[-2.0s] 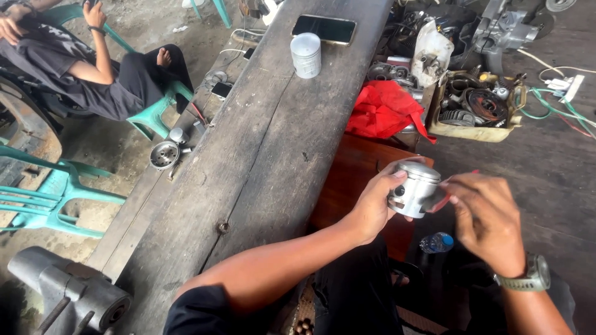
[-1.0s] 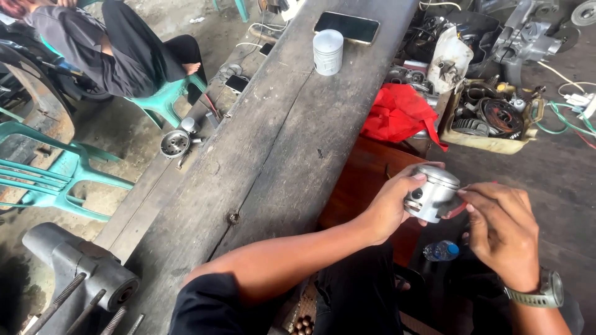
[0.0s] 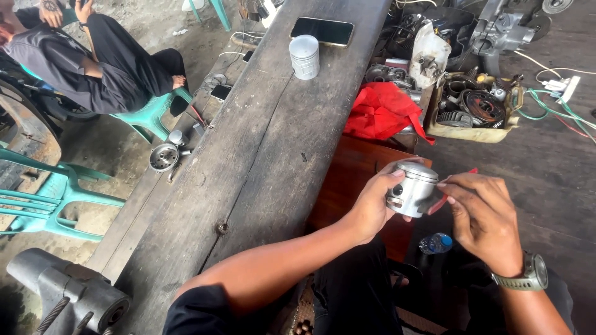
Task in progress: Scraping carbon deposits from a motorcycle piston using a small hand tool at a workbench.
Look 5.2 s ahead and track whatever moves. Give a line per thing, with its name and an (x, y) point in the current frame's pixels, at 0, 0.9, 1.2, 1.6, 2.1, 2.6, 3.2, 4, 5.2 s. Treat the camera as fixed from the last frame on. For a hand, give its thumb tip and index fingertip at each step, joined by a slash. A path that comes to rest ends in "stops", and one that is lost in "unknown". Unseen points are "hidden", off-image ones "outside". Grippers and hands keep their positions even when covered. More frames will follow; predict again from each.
small red scraping tool: (442, 200) (448, 195) (448, 193) (443, 199) (450, 190) (445, 197) (443, 200) (446, 194) (449, 193)
right hand: (451, 196)/(442, 191) (458, 190)/(449, 183) (459, 187)/(449, 182) (455, 193)/(442, 189) (461, 188)/(449, 180) (460, 192)/(446, 186) (459, 197)/(444, 191) (466, 192)/(450, 185) (465, 191)/(450, 182)

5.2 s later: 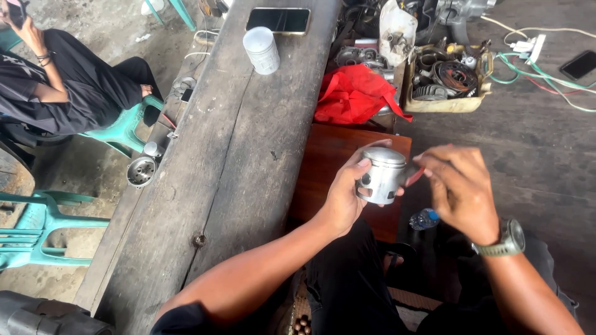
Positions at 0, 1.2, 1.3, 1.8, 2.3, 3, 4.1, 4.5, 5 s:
small red scraping tool: (418, 174) (415, 177) (411, 186) (415, 176) (415, 174) (420, 165) (413, 177) (424, 169) (419, 174)
left hand: (370, 161)/(391, 144) (368, 160)/(391, 144) (369, 162)/(393, 144) (368, 161)/(391, 143) (368, 160)/(391, 139) (369, 161)/(390, 143) (382, 159)/(386, 126) (373, 156)/(389, 133) (366, 150)/(389, 135)
right hand: (433, 170)/(418, 163) (434, 172)/(417, 165) (423, 179)/(410, 175) (432, 170)/(415, 165) (426, 168)/(415, 163) (433, 160)/(419, 156) (424, 172)/(414, 168) (434, 164)/(419, 161) (431, 169)/(418, 163)

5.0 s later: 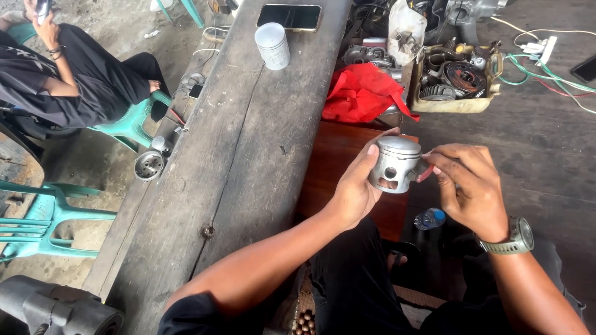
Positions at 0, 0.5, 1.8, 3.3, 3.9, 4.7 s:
left hand: (376, 146)/(399, 132) (396, 162)/(401, 138) (393, 154)/(399, 138) (382, 152)/(395, 139) stops
right hand: (441, 166)/(428, 160) (447, 161)/(431, 154) (436, 169)/(423, 165) (443, 161)/(428, 155) (438, 164)/(425, 157) (430, 172)/(419, 168)

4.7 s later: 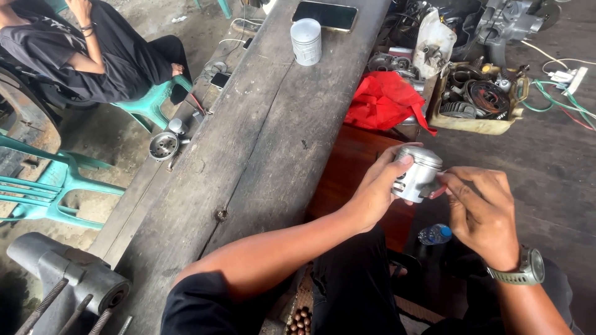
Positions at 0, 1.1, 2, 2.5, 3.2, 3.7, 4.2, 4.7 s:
small red scraping tool: (441, 190) (446, 183) (442, 185) (439, 190) (448, 180) (440, 189) (445, 181) (446, 183)
right hand: (452, 184)/(441, 179) (462, 180)/(446, 169) (457, 184)/(442, 175) (453, 186)/(439, 179) (460, 179)/(446, 168) (454, 185)/(441, 177) (456, 180)/(443, 172) (456, 182)/(444, 172)

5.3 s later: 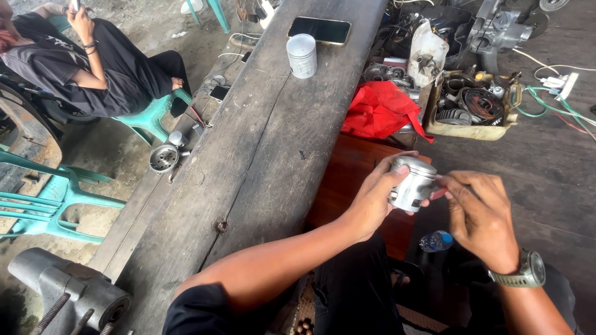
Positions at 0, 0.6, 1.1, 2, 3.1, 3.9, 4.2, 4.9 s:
right hand: (451, 191)/(441, 181) (453, 190)/(441, 182) (451, 191)/(440, 184) (457, 184)/(443, 175) (452, 191)/(439, 185) (465, 190)/(444, 178) (462, 186)/(445, 176) (458, 191)/(442, 184)

